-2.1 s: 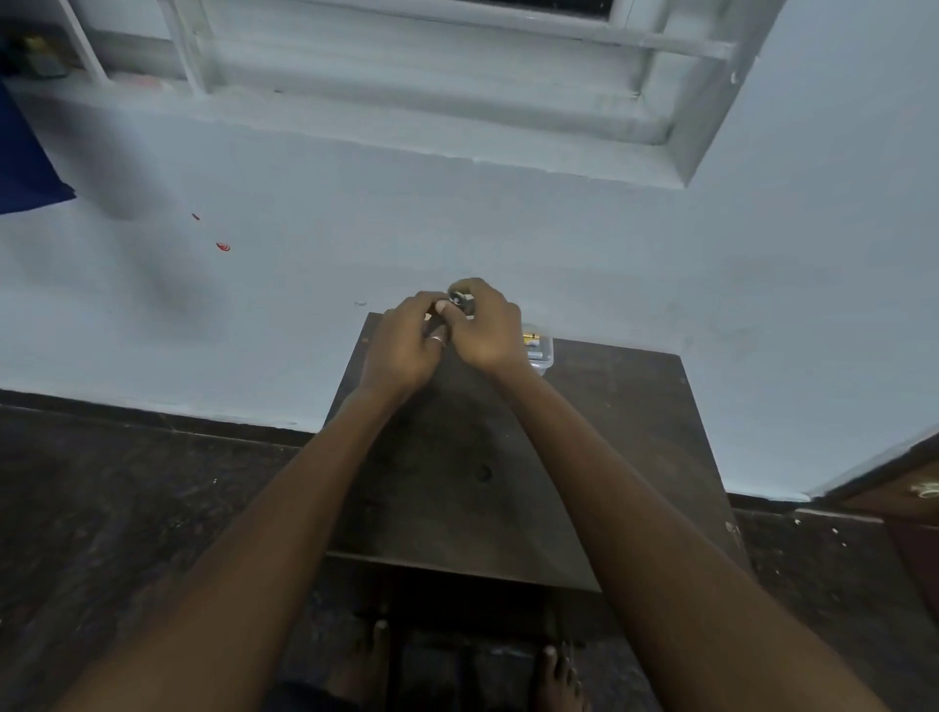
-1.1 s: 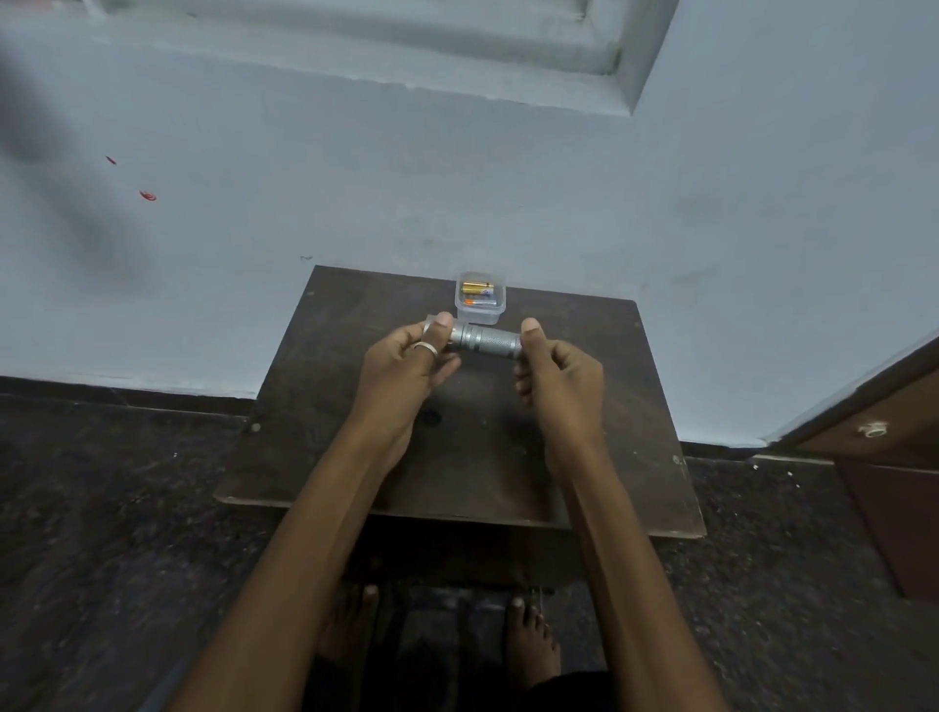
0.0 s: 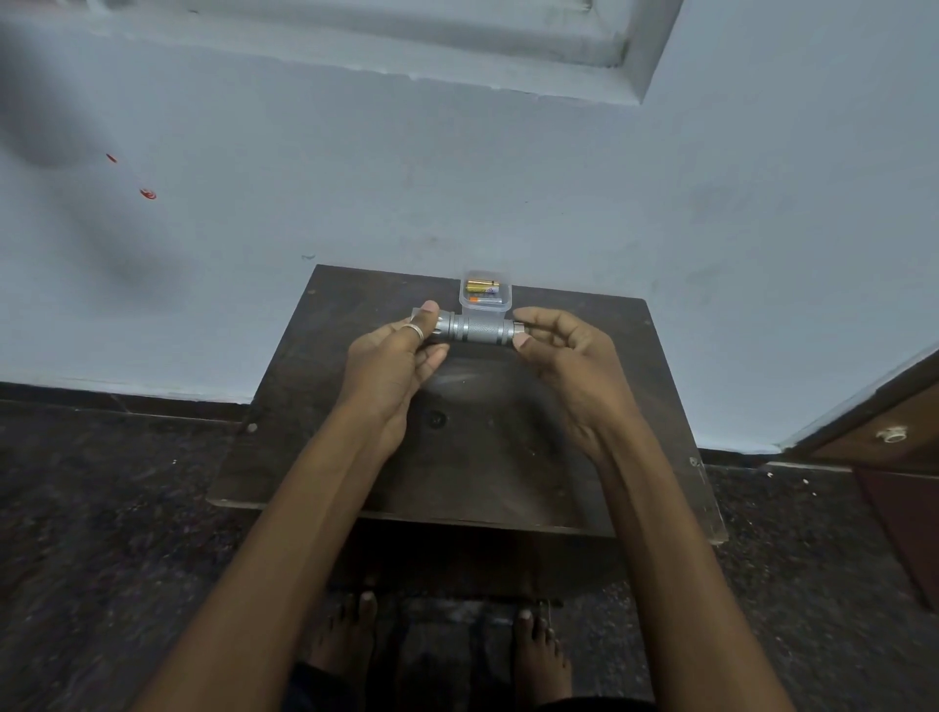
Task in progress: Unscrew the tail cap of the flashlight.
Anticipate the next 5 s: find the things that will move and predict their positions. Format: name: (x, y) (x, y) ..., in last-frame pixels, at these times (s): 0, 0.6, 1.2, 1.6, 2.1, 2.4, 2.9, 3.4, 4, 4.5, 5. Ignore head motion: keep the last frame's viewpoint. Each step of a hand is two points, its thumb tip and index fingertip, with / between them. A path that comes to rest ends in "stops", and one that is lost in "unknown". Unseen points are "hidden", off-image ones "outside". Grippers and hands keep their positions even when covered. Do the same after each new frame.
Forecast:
right hand: (516, 341)/(514, 318) (515, 330)/(508, 328) (522, 323)/(513, 339) (513, 335)/(514, 321) (509, 344)/(510, 317) (512, 321)/(502, 339) (518, 316)/(507, 347) (516, 317)/(507, 322) (511, 319)/(504, 324) (505, 343)/(501, 316) (504, 349)/(501, 321)

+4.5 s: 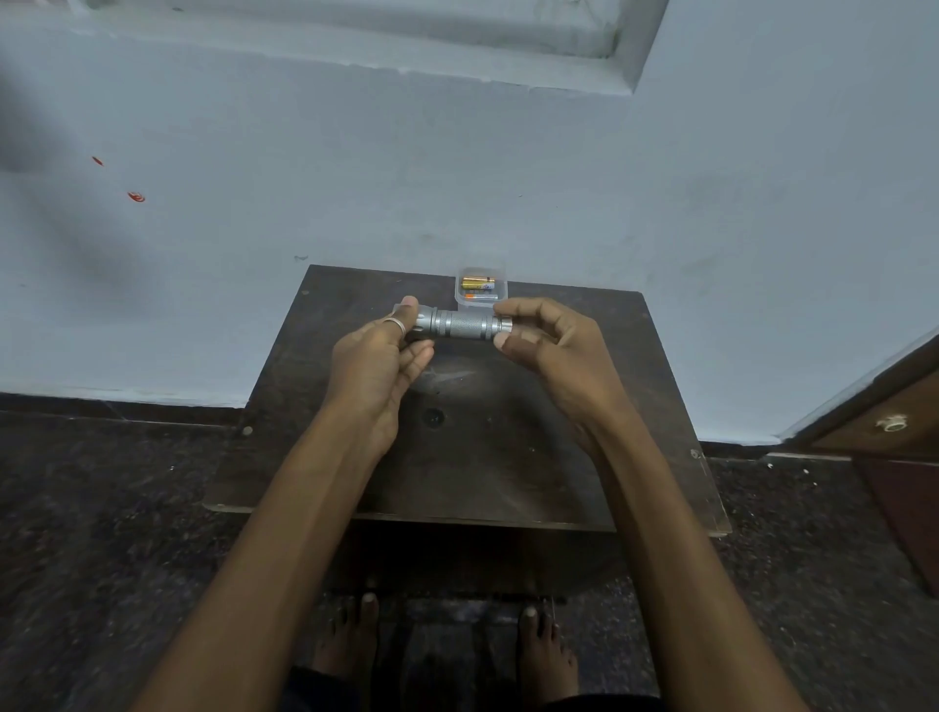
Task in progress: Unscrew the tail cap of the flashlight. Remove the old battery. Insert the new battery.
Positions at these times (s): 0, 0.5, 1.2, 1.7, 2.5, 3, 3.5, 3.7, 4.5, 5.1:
silver flashlight body: (450, 321) (447, 324) (431, 315) (432, 313) (471, 313) (403, 306) (378, 310) stops
silver tail cap: (503, 327) (501, 330) (513, 348) (504, 367) stops
black battery holder: hidden hidden hidden hidden hidden (527, 308) (513, 316) (505, 322) (481, 339) (473, 329)
red and black battery: hidden hidden hidden hidden hidden (526, 301) (511, 309) (504, 314) (481, 340) (477, 329)
left hand: (414, 301)/(419, 311) (411, 303)/(416, 312) (396, 299)/(399, 307) (397, 297)/(401, 302) (456, 331)/(448, 290) (402, 332)/(384, 317) (391, 338)/(370, 319) (391, 344)/(362, 327) (473, 340)/(489, 345) (461, 338)/(471, 333)
right hand: (501, 339)/(497, 311) (500, 345)/(497, 317) (502, 362)/(505, 338) (507, 339)/(510, 330) (526, 308)/(519, 303) (540, 298)/(536, 297) (528, 304)/(525, 303) (521, 309)/(518, 308) (491, 333)/(496, 309) (463, 345)/(488, 294)

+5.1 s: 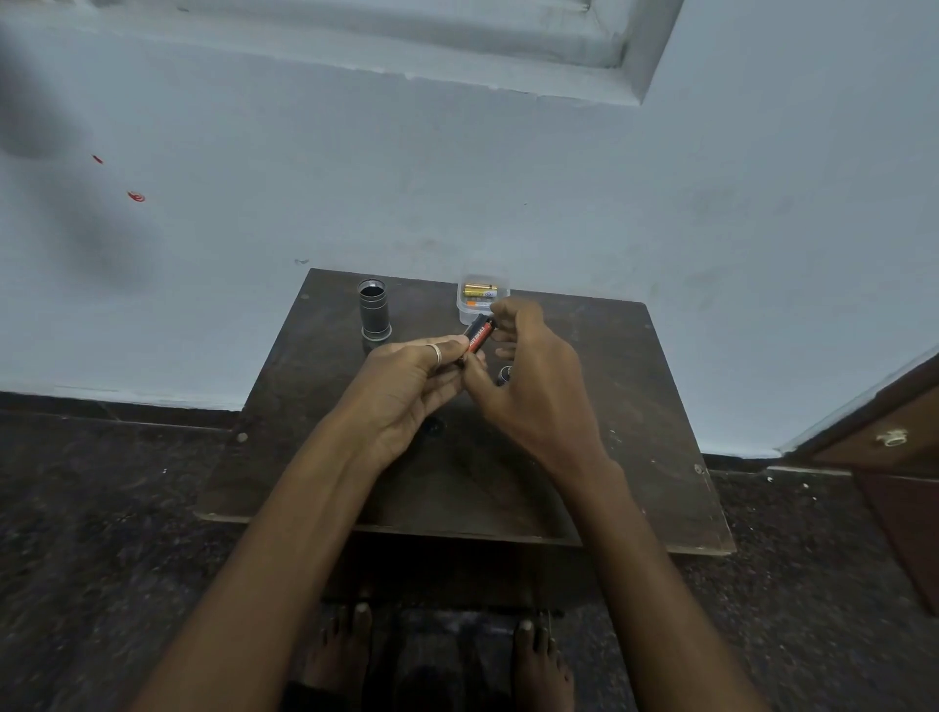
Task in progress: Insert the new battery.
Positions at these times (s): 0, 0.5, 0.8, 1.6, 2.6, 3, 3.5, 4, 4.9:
red and black battery: (480, 338) (482, 341) (470, 339) (552, 333) hidden hidden hidden hidden (522, 378)
red and black battery: hidden hidden hidden hidden (478, 339) (473, 345) (478, 347) (467, 350) (548, 367)
right hand: (465, 354)/(492, 302) (480, 359)/(486, 314) (477, 355)/(467, 324) (560, 329)/(561, 341) (471, 362)/(488, 310) (476, 356)/(485, 318) (471, 365)/(480, 331) (463, 361)/(461, 335) (549, 366)/(549, 363)

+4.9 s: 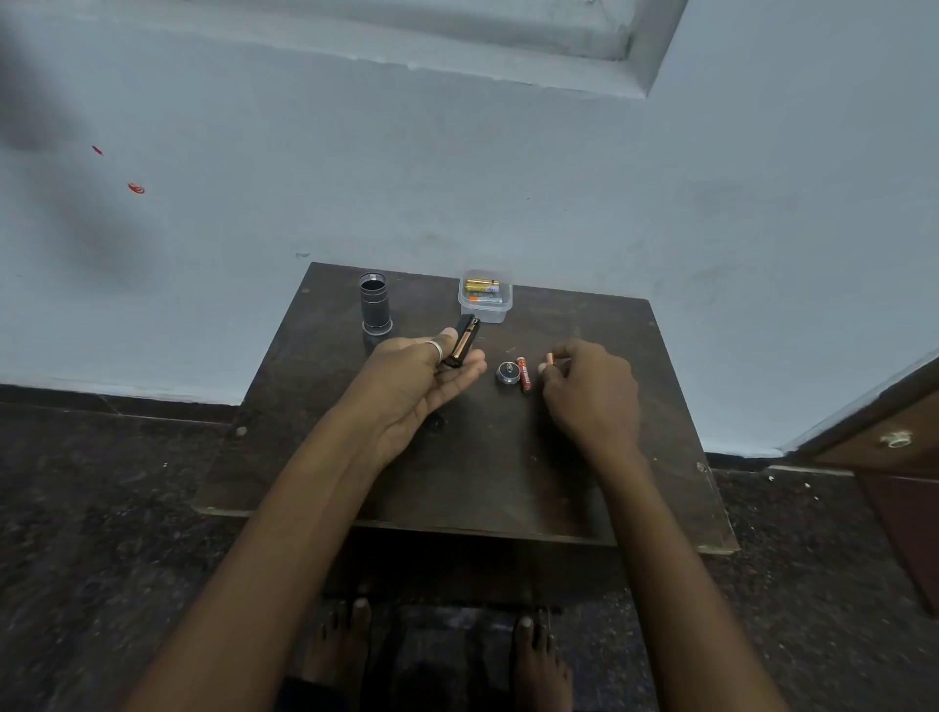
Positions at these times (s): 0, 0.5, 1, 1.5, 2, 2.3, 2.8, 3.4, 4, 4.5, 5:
red and black battery: (550, 363) (531, 372) stops
copper and black battery: (464, 342) (465, 339) (467, 335) (469, 331) (475, 330) (472, 333) (473, 338) (551, 345) (539, 372) stops
silver and orange battery: (484, 299) (484, 299) (484, 299) (484, 299) (484, 299) (484, 299) (484, 299) (484, 299) (484, 299) (484, 299) (481, 248)
left hand: (456, 334)/(470, 346) (449, 329)/(476, 340) (452, 322)/(481, 334) (454, 324)/(475, 328) (458, 323)/(478, 332) (458, 324)/(478, 333) (455, 329)/(473, 338) (448, 325)/(462, 335) (444, 329)/(459, 336) stops
right hand: (551, 362)/(551, 359) (543, 329)/(536, 340) (465, 356)/(479, 302) (472, 342)/(483, 296) (472, 344)/(484, 311) (474, 347)/(484, 316) (455, 363)/(491, 322) (546, 335)/(565, 321) (562, 349)/(555, 346) (506, 281)/(488, 281) (498, 253)/(480, 239)

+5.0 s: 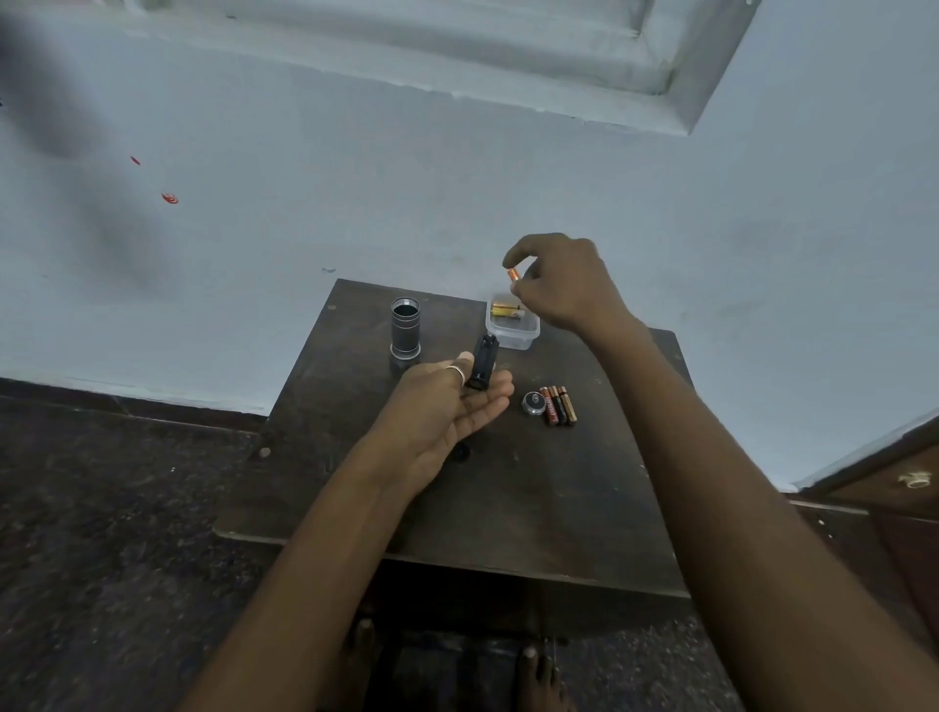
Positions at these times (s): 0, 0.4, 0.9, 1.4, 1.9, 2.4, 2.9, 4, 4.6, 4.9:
silver and orange battery: (515, 277) (523, 350) (501, 346) (494, 350) (487, 353) (480, 356) (476, 353) hidden hidden hidden
yellow battery: (506, 313) (506, 313) (506, 313) (506, 313) (506, 313) (506, 313) hidden (486, 341) stops
left hand: (469, 358)/(496, 368) (483, 358)/(507, 367) (479, 352)/(506, 357) (495, 349)/(513, 361) (490, 345)/(502, 339) (473, 351)/(491, 357) (470, 352)/(487, 354) (476, 353)/(501, 351) (487, 352)/(500, 362) (494, 352)/(500, 352)
right hand: (529, 283)/(511, 267) (531, 335)/(535, 324) (489, 361)/(503, 321) (488, 386)/(493, 333) (487, 381)/(513, 307) (538, 313)/(531, 296) (511, 307)/(507, 304) (485, 361)/(480, 352) (475, 380)/(498, 312) (490, 377)/(508, 307)

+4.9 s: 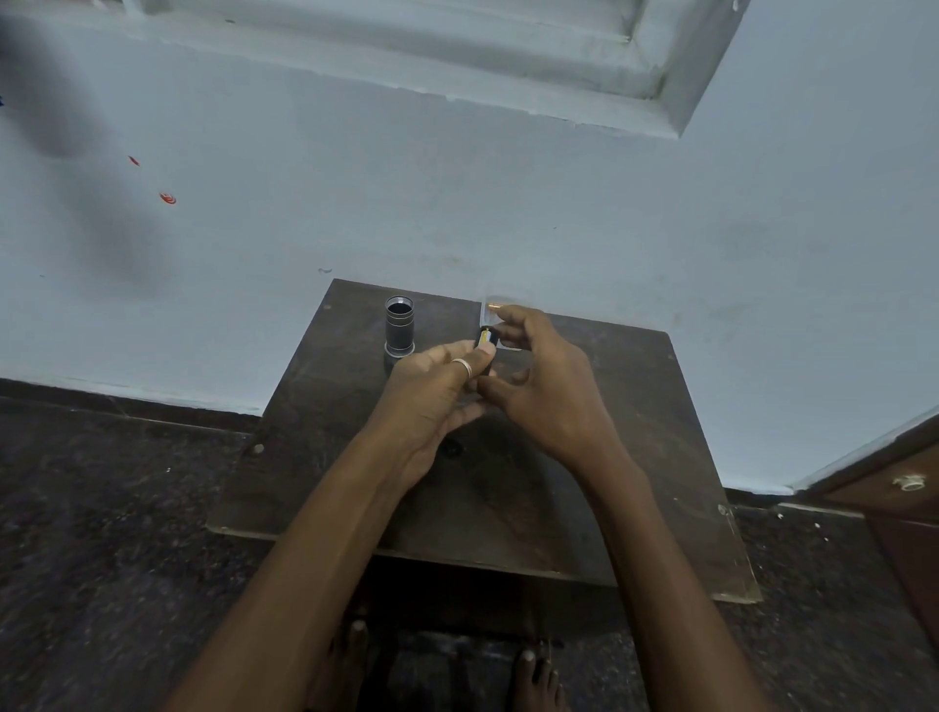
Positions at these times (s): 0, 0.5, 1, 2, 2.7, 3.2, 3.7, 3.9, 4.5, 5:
black battery holder: (484, 346) (475, 359) (474, 359) (482, 361) (478, 357) (489, 352) (494, 348) (500, 360) (544, 335) (544, 339)
yellow battery: (484, 339) (479, 358) (478, 357) (485, 358) hidden hidden hidden (488, 367) hidden hidden
gold battery: (497, 307) (497, 307) (504, 319) (516, 342) (484, 358) (495, 350) (499, 346) hidden hidden hidden
left hand: (487, 349)/(493, 350) (470, 356)/(487, 358) (469, 359)/(483, 359) (475, 359)/(496, 366) (475, 359)/(497, 351) (504, 363)/(510, 361) (507, 363)/(514, 350) (511, 379)/(516, 352) (432, 346)/(369, 310) (418, 338)/(410, 318)
right hand: (483, 375)/(501, 305) (505, 342)/(514, 311) (508, 308)/(507, 302) (533, 323)/(537, 323) (493, 380)/(480, 361) (495, 369)/(501, 323) (512, 349)/(510, 328) (501, 350)/(509, 336) (551, 330)/(552, 332) (545, 337)/(538, 331)

